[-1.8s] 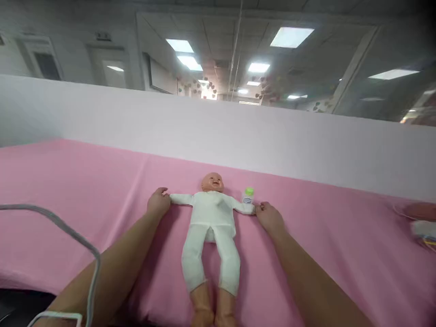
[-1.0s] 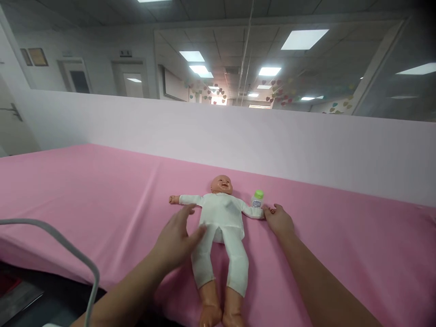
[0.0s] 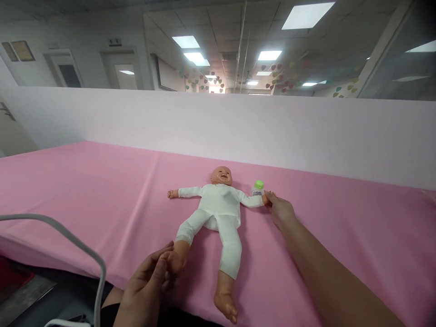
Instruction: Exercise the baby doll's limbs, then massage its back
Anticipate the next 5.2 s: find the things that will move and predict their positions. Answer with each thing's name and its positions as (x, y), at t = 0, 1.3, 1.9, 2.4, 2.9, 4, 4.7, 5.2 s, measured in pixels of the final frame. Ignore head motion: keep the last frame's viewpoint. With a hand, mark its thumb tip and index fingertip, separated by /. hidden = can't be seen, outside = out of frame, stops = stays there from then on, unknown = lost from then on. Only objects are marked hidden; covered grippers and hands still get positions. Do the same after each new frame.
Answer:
left hand: (169, 257)/(174, 249) outside/(182, 290) (212, 251)/(214, 231) (207, 253)/(210, 227) (179, 298)/(184, 267) (217, 269)/(230, 251) (212, 239)/(212, 217) (184, 300)/(186, 268)
right hand: (265, 191)/(266, 195) (267, 190)/(268, 191) (229, 206)/(222, 198) (234, 202)/(229, 192) (271, 201)/(275, 201) (232, 204)/(227, 196) (244, 194)/(242, 185) (271, 204)/(276, 201)

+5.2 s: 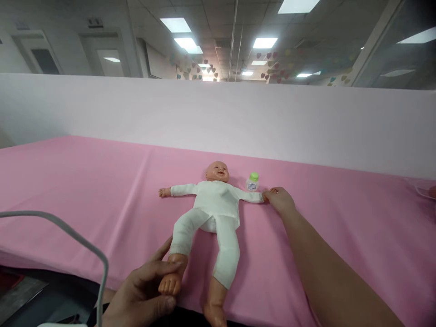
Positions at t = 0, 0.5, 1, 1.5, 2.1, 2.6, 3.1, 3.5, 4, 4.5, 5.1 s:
left hand: (176, 300)/(178, 266) (185, 285)/(186, 256) (212, 250)/(218, 233) (204, 268)/(211, 245) (175, 316)/(179, 282) (190, 286)/(194, 261) (221, 247)/(224, 227) (212, 263)/(214, 238) (179, 308)/(187, 273) (187, 288)/(193, 259) (213, 247)/(216, 223)
right hand: (265, 196)/(270, 193) (263, 189)/(270, 181) (225, 196)/(219, 189) (223, 199)/(218, 189) (263, 193)/(269, 193) unknown

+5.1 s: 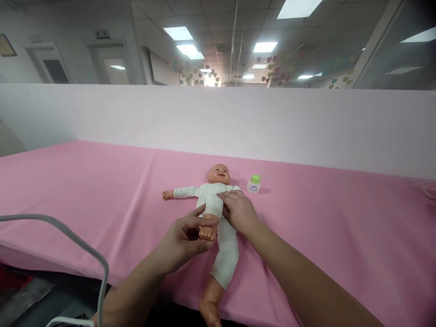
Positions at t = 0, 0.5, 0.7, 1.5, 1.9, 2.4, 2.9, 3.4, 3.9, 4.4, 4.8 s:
left hand: (215, 247)/(219, 224) (178, 291)/(184, 261) (174, 293)/(180, 266) (201, 258)/(204, 235) (213, 247)/(216, 226) (186, 303)/(191, 271) (195, 305)/(198, 282) (214, 268)/(217, 249) (216, 271)/(220, 249) (174, 322)/(192, 276) outside/(180, 281)
right hand: (222, 204)/(216, 196) (255, 185)/(262, 177) (264, 192)/(275, 186) (230, 197)/(226, 185) (223, 206)/(213, 199) (258, 185)/(266, 177) (268, 199)/(272, 193) (227, 199)/(224, 192) (228, 201)/(223, 195) unknown

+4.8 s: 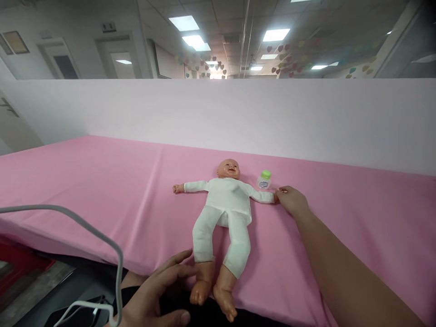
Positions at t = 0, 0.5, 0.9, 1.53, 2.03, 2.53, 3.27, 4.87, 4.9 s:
left hand: (187, 314)/(195, 269) (190, 198)/(191, 191) (191, 190)/(185, 177) (185, 193)/(182, 187) (191, 181)/(189, 181) (192, 179)/(189, 180) (192, 177)/(191, 180) (219, 180)/(220, 180) (215, 178)/(216, 178)
right hand: (278, 193)/(279, 191) (263, 191)/(264, 182) (231, 304)/(233, 245) (251, 297)/(251, 263) (275, 293)/(278, 256) (220, 315)/(236, 269) (263, 289)/(274, 252) (252, 194)/(245, 189) (253, 200)/(247, 194)

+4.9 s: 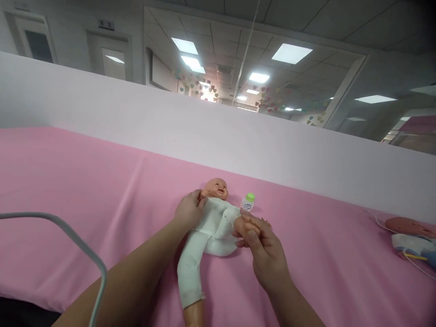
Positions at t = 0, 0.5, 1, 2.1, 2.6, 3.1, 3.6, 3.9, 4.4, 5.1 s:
left hand: (205, 198)/(205, 198) (179, 192)/(178, 192) unknown

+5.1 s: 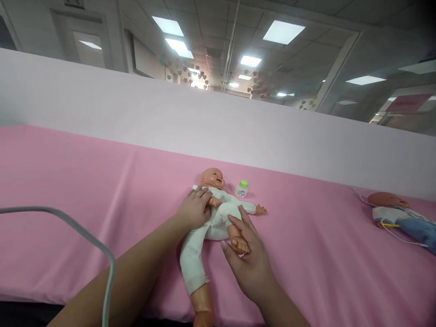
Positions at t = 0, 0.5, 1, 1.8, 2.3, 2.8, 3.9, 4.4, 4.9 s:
left hand: (206, 208)/(214, 197) (200, 192)/(201, 186) (182, 184)/(182, 187) (206, 205)/(211, 197) (189, 184)/(187, 184) (176, 182)/(176, 184) (203, 200)/(204, 193) (181, 184)/(181, 186) (190, 187)/(188, 187)
right hand: (226, 243)/(228, 218) (235, 254)/(237, 227) (235, 316)/(230, 278) (221, 237)/(222, 211) (237, 284)/(235, 253) (228, 309)/(225, 273) (221, 264)/(226, 234) (235, 310)/(241, 267) (236, 301)/(241, 257)

